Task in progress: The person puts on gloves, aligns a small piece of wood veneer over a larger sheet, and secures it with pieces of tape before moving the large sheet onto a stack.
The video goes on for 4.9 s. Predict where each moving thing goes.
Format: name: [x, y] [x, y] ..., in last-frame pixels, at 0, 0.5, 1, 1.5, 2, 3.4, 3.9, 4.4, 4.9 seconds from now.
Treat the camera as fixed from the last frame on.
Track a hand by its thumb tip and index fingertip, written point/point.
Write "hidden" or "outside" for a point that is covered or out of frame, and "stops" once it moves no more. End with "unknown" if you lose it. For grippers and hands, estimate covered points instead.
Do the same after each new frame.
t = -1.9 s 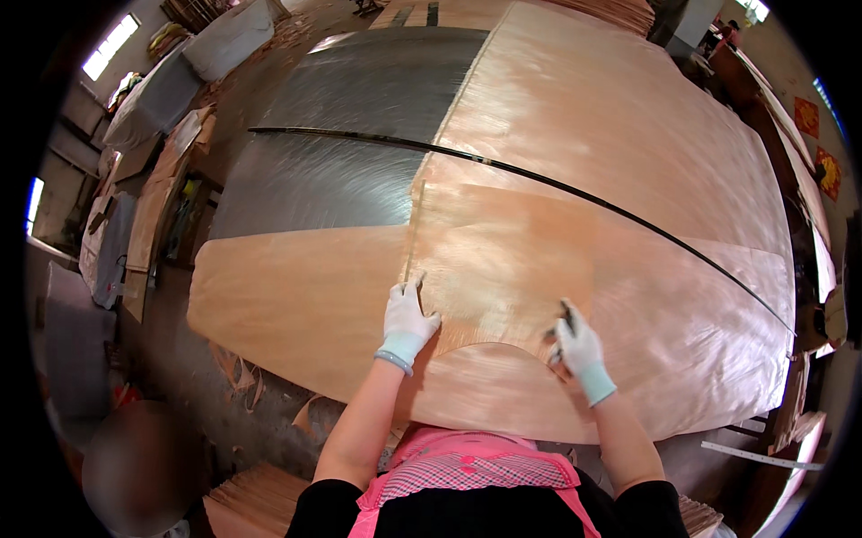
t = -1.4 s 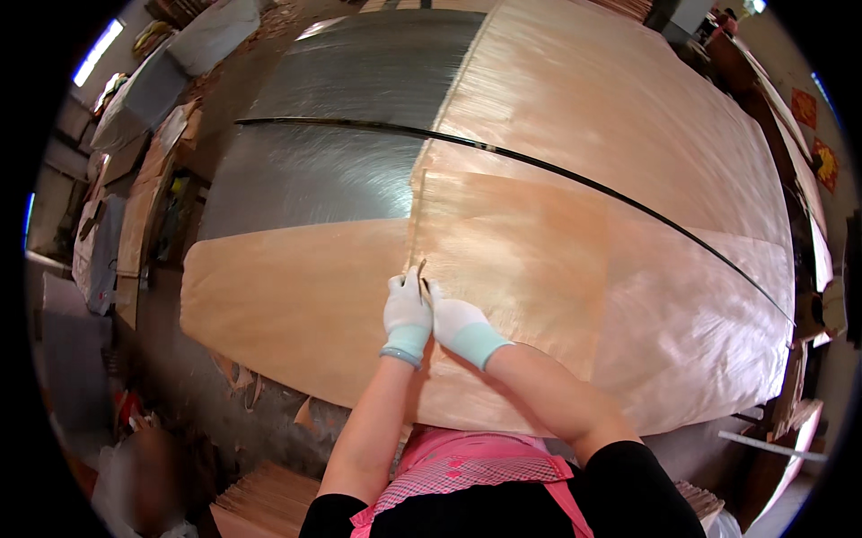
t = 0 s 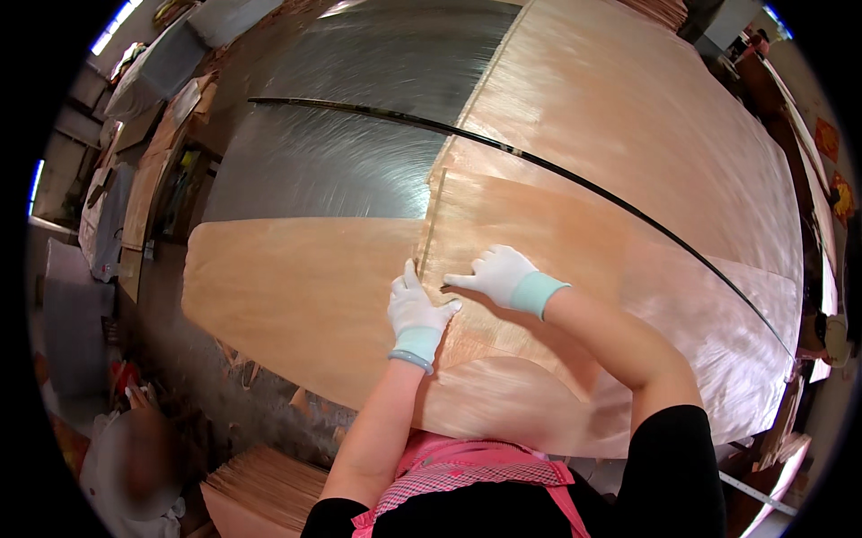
small veneer sheet: [525, 245] [525, 251] [525, 251] [525, 251] [526, 239] [270, 228] [317, 248] stops
black utility knife: [448, 285] [519, 270] [585, 306] [595, 375] [554, 343] [562, 336] [552, 331] [529, 318] [504, 325]
white tape strip: hidden hidden hidden hidden hidden [157, 247] [466, 310] [416, 295] [421, 284]
left hand: [456, 304]/[409, 264] [490, 300]/[473, 255] [514, 305]/[490, 260] unknown
right hand: [480, 284]/[450, 282] [543, 272]/[521, 264] [610, 338]/[591, 300] [589, 407]/[607, 374] [556, 341]/[552, 316] [543, 341]/[523, 314] [526, 337]/[515, 313] [513, 324]/[492, 294] [482, 323]/[468, 297]

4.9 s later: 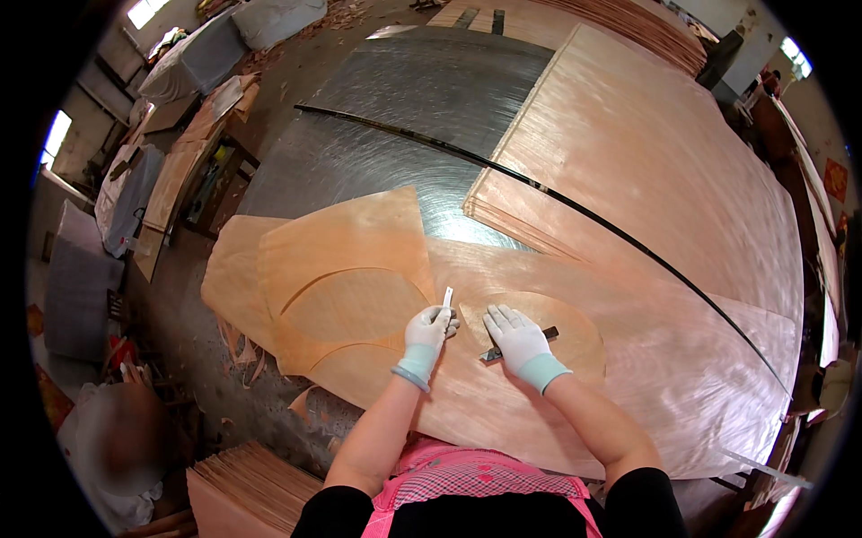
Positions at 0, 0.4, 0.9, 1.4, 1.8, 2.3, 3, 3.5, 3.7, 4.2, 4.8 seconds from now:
black utility knife: [520, 344] [513, 343] [507, 353] [502, 331] [500, 330] [512, 341] [545, 409] [563, 436] [564, 453] [569, 456] [577, 460]
white tape strip: [447, 299] [446, 298] [458, 302] [461, 306] hidden hidden [463, 308] stops
left hand: [448, 311]/[453, 313] [446, 310]/[453, 311] [456, 313]/[462, 318] [462, 301]/[463, 317] [446, 330]/[422, 345] [495, 357]/[480, 372] [409, 452]/[410, 437] [366, 477]/[361, 467] [370, 469]/[365, 459] stops
right hand: [499, 340]/[489, 315] [493, 340]/[484, 309] [481, 355]/[477, 322] [484, 341]/[470, 302] [477, 338]/[461, 313] [519, 351]/[504, 334] [537, 411]/[527, 389] [566, 442]/[556, 419] [566, 457]/[558, 440] [574, 482]/[574, 470] [576, 467]/[570, 452]

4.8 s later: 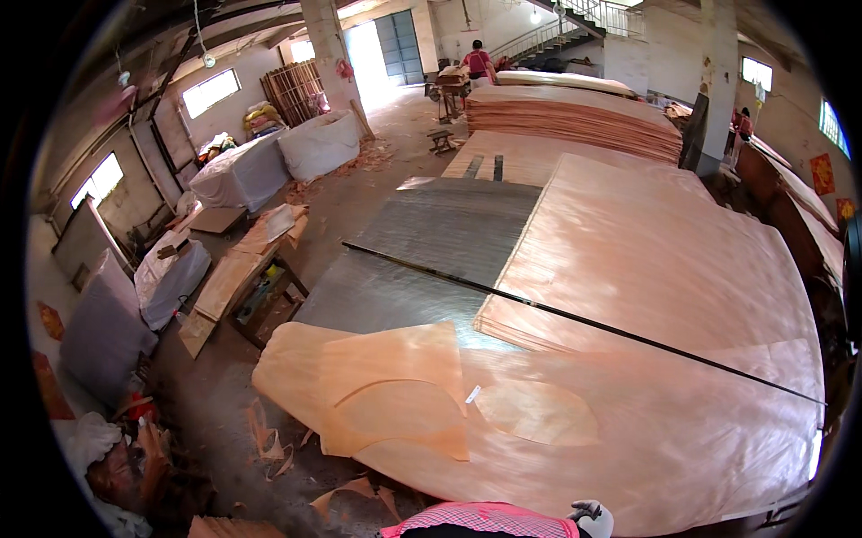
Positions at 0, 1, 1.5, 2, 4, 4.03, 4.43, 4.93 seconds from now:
black utility knife: [582, 512] [567, 478] [669, 523] [773, 515] [606, 452] [601, 462] [614, 477] [593, 422]
long white tape strip: hidden hidden [756, 472] [755, 505] [580, 458] [580, 457] [558, 440] [563, 400]
left hand: [386, 530]/[382, 525] [507, 479]/[509, 465] [554, 471]/[559, 458] [618, 481]/[627, 470] [561, 470]/[565, 480] [562, 469]/[565, 479] [559, 437]/[551, 440] [561, 400]/[558, 410]
right hand: [582, 519]/[574, 505] [567, 486]/[560, 467] [668, 518]/[673, 510] [777, 497]/[772, 502] [602, 452]/[607, 439] [601, 459]/[602, 442] [602, 478]/[586, 453] [588, 423]/[576, 392]

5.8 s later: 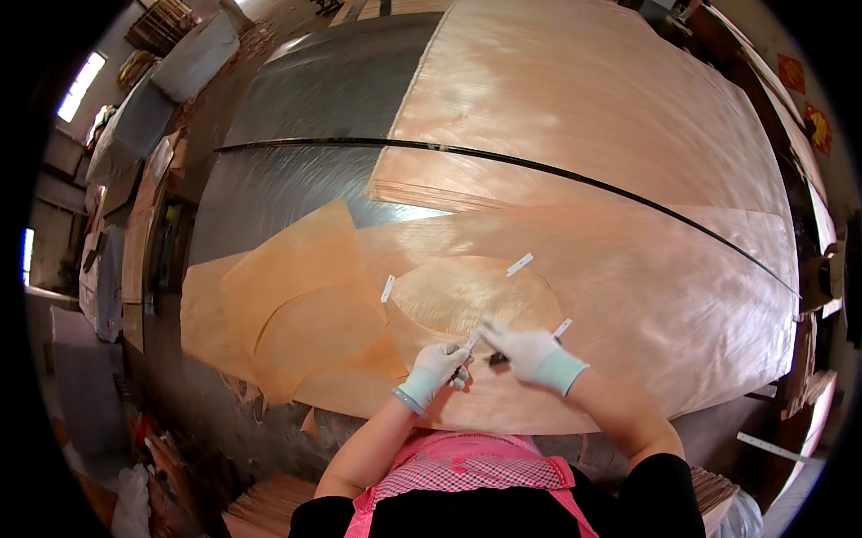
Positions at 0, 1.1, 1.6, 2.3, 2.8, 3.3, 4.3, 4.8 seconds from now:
small veneer sheet: [303, 276] [303, 276] [303, 276] [295, 281] [278, 290] [278, 369] [138, 374] [124, 303]
black utility knife: [509, 356] [487, 291] [465, 287] [464, 331] [378, 382] [352, 430] [173, 382] [169, 310]
long white tape strip: [471, 342] [446, 270] hidden hidden hidden hidden hidden hidden
left hand: [466, 350]/[471, 363] [449, 274]/[441, 285] [411, 310]/[418, 321] [258, 348]/[238, 358] [265, 343]/[242, 343] [293, 413]/[295, 406] [129, 386]/[130, 384] [102, 290]/[106, 287]
right hand: [514, 354]/[485, 322] [482, 293]/[454, 261] [482, 304]/[455, 259] [464, 338]/[442, 309] [383, 385]/[355, 364] [341, 437]/[331, 407] [174, 395]/[169, 374] [167, 315]/[166, 293]

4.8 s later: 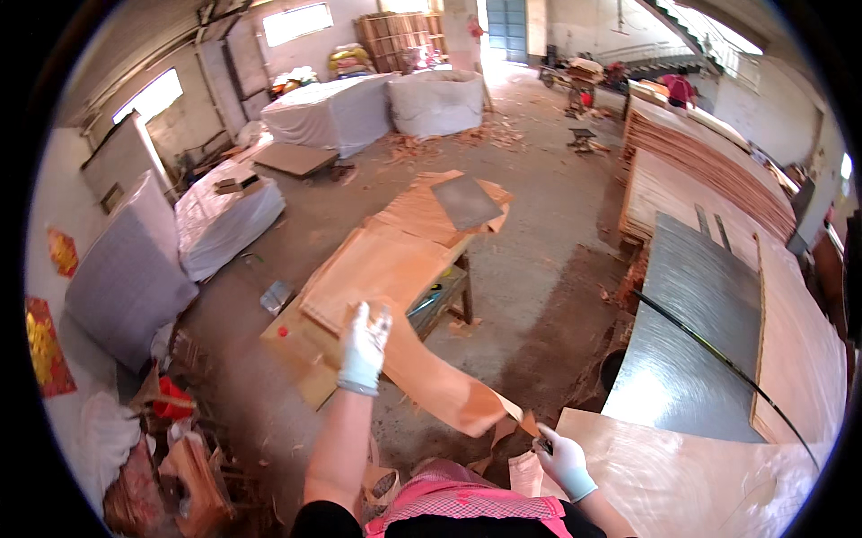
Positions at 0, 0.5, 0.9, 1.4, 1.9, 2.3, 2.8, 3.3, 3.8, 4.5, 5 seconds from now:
small veneer sheet: [428, 377] [368, 282] [402, 272] hidden hidden hidden hidden hidden hidden hidden hidden
large veneer sheet: [687, 484] [687, 484] [687, 484] [687, 484] [687, 484] [710, 484] [719, 509] outside outside outside outside
black utility knife: [545, 445] [608, 459] [606, 476] [599, 464] [597, 461] [588, 433] outside outside outside [505, 511] outside
long black rod: [738, 370] [738, 370] [738, 370] [736, 378] [699, 452] [684, 499] [697, 529] hidden hidden hidden hidden
left hand: [359, 306]/[362, 304] [319, 239]/[323, 239] [454, 233]/[449, 221] [631, 311]/[641, 293] [531, 402]/[536, 412] [488, 458]/[486, 458] [484, 494]/[474, 496] [491, 499]/[481, 493] [495, 488]/[487, 487] [448, 482]/[450, 475] outside
right hand: [534, 449]/[544, 420] [606, 456]/[616, 452] [603, 471]/[623, 473] [592, 464]/[615, 471] [595, 461]/[604, 461] [574, 412]/[581, 415] outside outside outside [517, 508]/[509, 501] outside

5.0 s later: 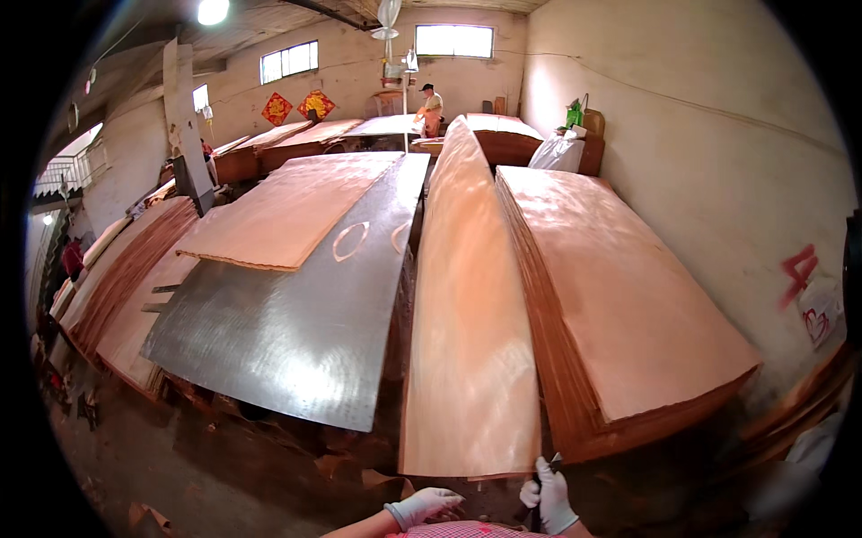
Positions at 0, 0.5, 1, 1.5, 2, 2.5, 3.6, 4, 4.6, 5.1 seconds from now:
large veneer sheet: [469, 289] [573, 278] [600, 265] [653, 270] [670, 273] [667, 277] [659, 284] [658, 306] [661, 317] [668, 311]
black utility knife: [541, 482] [680, 458] [723, 413] [755, 390] [767, 366] [766, 364] [757, 363] [762, 357] [764, 369] [759, 375]
left hand: [458, 499]/[462, 503] [449, 451]/[476, 449] [447, 418]/[458, 409] [559, 399]/[562, 389] [590, 416]/[592, 413] [590, 420]/[599, 422] [618, 409]/[620, 410] [620, 418]/[617, 421] [619, 422]/[621, 427] [609, 428]/[609, 429]
right hand: [540, 459]/[539, 479] [695, 406]/[691, 402] [730, 384]/[725, 377] [754, 368]/[752, 369] [764, 353]/[764, 361] [763, 353]/[766, 362] [753, 350]/[754, 355] [758, 345]/[760, 353] [756, 349]/[756, 355] [751, 357]/[750, 364]

